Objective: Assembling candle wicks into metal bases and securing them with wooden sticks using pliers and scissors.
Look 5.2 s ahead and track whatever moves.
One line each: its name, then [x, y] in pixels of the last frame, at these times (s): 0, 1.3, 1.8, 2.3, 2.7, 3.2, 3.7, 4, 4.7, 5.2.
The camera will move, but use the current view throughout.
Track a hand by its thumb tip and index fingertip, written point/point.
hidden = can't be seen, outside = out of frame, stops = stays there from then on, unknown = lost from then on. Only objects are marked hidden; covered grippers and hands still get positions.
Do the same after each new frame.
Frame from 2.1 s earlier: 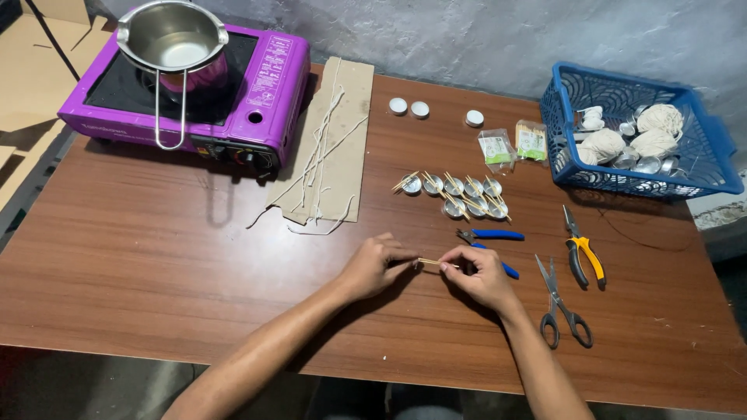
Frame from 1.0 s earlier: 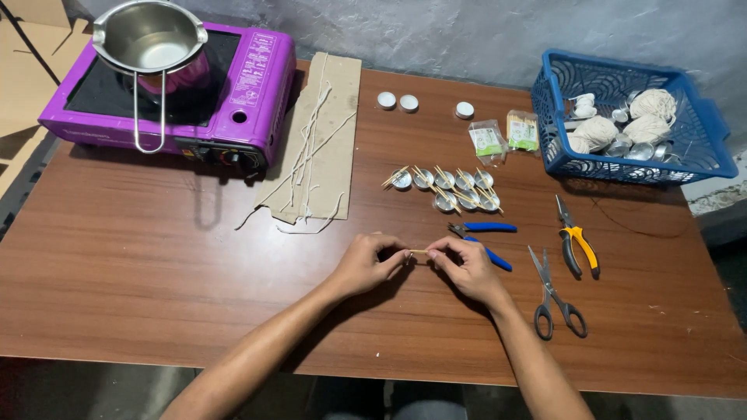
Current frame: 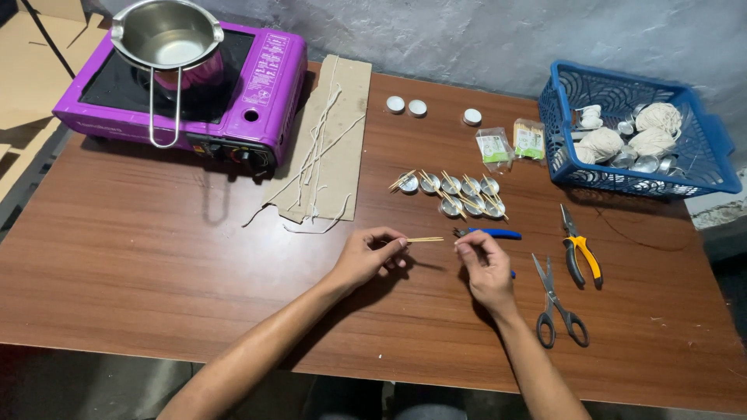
pair of wooden toothpicks: [421, 239] [431, 249] [430, 250] [430, 250] [426, 254] [425, 258] stops
short white wick piece: [456, 245] [430, 252] [429, 254] [429, 255] [429, 255] [429, 260] stops
left hand: [404, 242]/[409, 242] [414, 252]/[419, 252] [413, 252]/[417, 254] [412, 252]/[417, 254] [412, 254]/[414, 254] [412, 258]/[416, 259] [419, 266]/[423, 261] [417, 270]/[417, 269] stops
right hand: [463, 242]/[457, 244] [433, 253]/[428, 246] [433, 254]/[426, 243] [433, 258]/[428, 242] [435, 259]/[429, 247] [432, 260]/[428, 259] [429, 260]/[427, 258] [428, 262]/[427, 261] [432, 261]/[425, 256] [431, 263]/[427, 262]

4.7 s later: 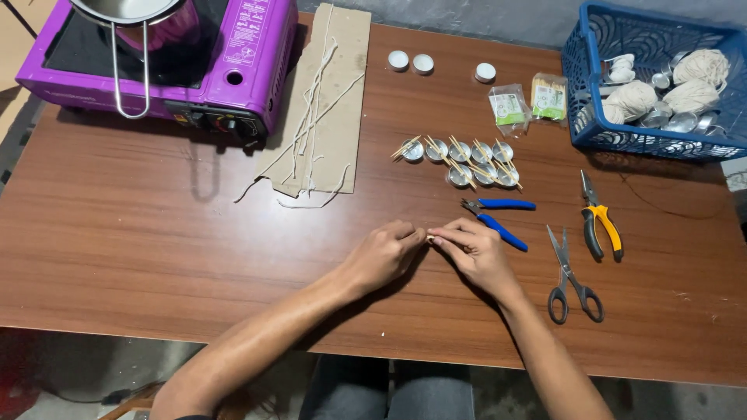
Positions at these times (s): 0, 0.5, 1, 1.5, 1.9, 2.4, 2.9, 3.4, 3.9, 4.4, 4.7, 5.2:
pair of wooden toothpicks: [428, 237] [429, 238] [426, 237] [422, 231] [420, 227] [418, 225] [414, 204] [423, 205] [426, 216] [427, 220] stops
short white wick piece: [430, 239] [430, 241] [426, 239] [418, 233] [416, 229] [414, 226] [410, 207] [420, 208] [425, 217] [425, 221] stops
thin copper wire: hidden hidden hidden hidden hidden hidden hidden [515, 284] [537, 292] stops
left hand: [418, 243]/[419, 244] [417, 246]/[418, 247] [416, 248]/[417, 250] [414, 244]/[416, 245] [412, 240]/[418, 240] [411, 235]/[416, 235] [407, 215]/[414, 213] [415, 219]/[422, 214] [417, 228]/[422, 227] [421, 231]/[427, 234] [421, 229]/[427, 232] [421, 229]/[428, 227]
right hand: [434, 237]/[427, 231] [433, 239]/[429, 238] [430, 237]/[426, 237] [613, 174]/[615, 172] [616, 178]/[619, 170] [650, 187]/[639, 177] [480, 186]/[473, 195] [445, 215]/[445, 200] [439, 222]/[430, 215] stops

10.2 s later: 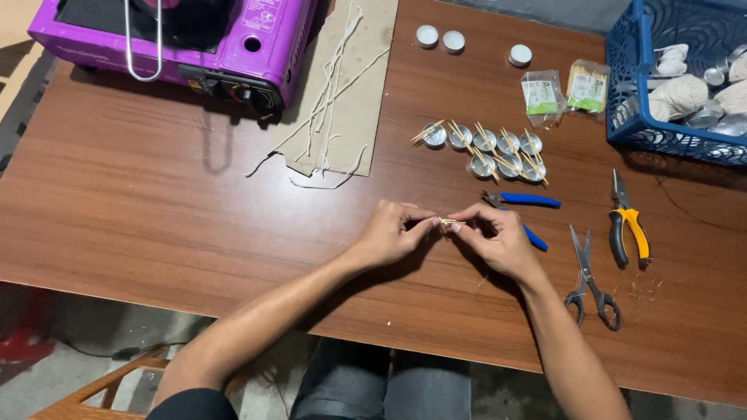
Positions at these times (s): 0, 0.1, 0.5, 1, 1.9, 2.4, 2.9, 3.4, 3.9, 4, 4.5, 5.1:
pair of wooden toothpicks: [447, 220] [446, 220] [447, 220] [448, 220] [448, 223] [450, 231] [447, 250] [444, 246] [439, 224] [437, 217] stops
short white wick piece: [444, 222] [444, 222] [443, 221] [444, 221] [442, 224] [443, 231] [440, 250] [438, 246] [434, 225] stops
thin copper wire: [561, 295] [562, 295] [563, 296] [561, 297] [561, 296] [561, 295] [568, 295] [568, 295] [551, 296] [551, 296] [558, 293] [531, 275]
left hand: [434, 220]/[444, 217] [432, 220]/[442, 216] [435, 220]/[446, 216] [437, 220]/[449, 216] [432, 223]/[440, 227] [434, 230]/[440, 236] [431, 247]/[434, 257] [426, 243]/[432, 255] [428, 227]/[436, 234] [425, 221]/[434, 223] stops
right hand: [452, 230]/[447, 218] [451, 229]/[447, 218] [447, 223]/[440, 218] [450, 221]/[447, 212] [454, 230]/[450, 217] [455, 233]/[453, 225] [456, 247]/[455, 248] [455, 242]/[458, 245] [445, 231]/[447, 228] [444, 230]/[446, 231] [456, 228]/[453, 228] [512, 228]/[519, 208]

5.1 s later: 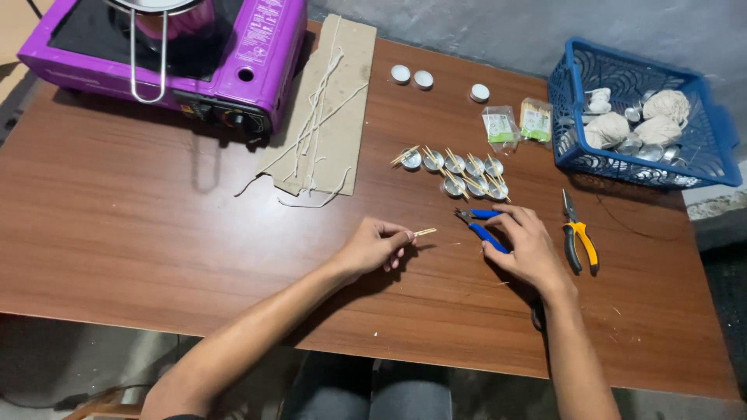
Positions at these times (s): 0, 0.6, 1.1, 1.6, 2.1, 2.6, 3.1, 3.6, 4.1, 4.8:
pair of wooden toothpicks: [419, 233] [422, 240] [421, 240] [426, 246] [429, 249] [428, 247] [426, 245] [421, 225] stops
short white wick piece: [416, 236] [420, 241] [419, 241] [423, 247] [426, 250] [425, 248] [422, 247] [417, 228] stops
thin copper wire: [504, 283] [511, 298] [482, 265] [486, 270] [487, 279] [485, 281] [482, 285] [497, 294] stops
blue-handled wire cutters: [483, 223] [472, 259] [490, 242] [480, 248] [468, 253] [466, 252] [461, 251] [478, 235] stops
left hand: [411, 236]/[416, 235] [412, 243]/[419, 246] [411, 244]/[417, 240] [412, 247]/[422, 245] [417, 250]/[425, 246] [417, 248]/[423, 245] [414, 248]/[423, 249] [413, 232]/[420, 231] [410, 230]/[416, 232] [408, 226]/[414, 236]
right hand: [484, 243]/[490, 225] [473, 244]/[489, 256] [530, 233]/[505, 255] [470, 252]/[497, 255] [461, 258]/[487, 265] [458, 254]/[484, 261] [455, 253]/[484, 265] [463, 240]/[490, 247] [468, 237]/[491, 245] [577, 302]/[590, 284]

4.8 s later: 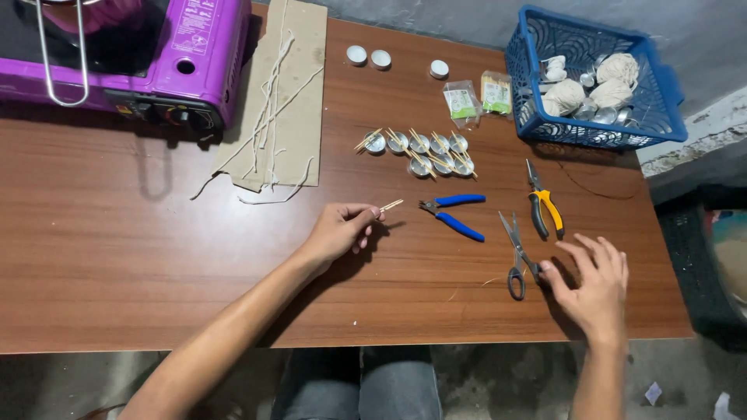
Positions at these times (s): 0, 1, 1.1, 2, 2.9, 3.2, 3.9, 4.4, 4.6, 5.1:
pair of wooden toothpicks: [386, 208] [387, 207] [387, 208] [393, 221] [394, 228] [394, 230] [381, 210] [382, 219] stops
short white wick piece: [383, 210] [383, 209] [383, 210] [389, 223] [391, 229] [391, 231] [377, 212] [378, 220] stops
left hand: [377, 211]/[385, 221] [377, 211]/[384, 223] [377, 211]/[384, 223] [383, 221]/[388, 223] [382, 229]/[392, 231] [383, 231]/[392, 239] [367, 212]/[376, 213] [372, 217]/[377, 234] stops
right hand: [547, 267]/[558, 248] [708, 150]/[667, 179] [673, 155]/[642, 179] [460, 218]/[456, 213] [400, 230]/[399, 225] [400, 231]/[400, 229] [438, 220]/[448, 212] [508, 267]/[526, 264] [508, 264]/[522, 260] [532, 211]/[541, 213]

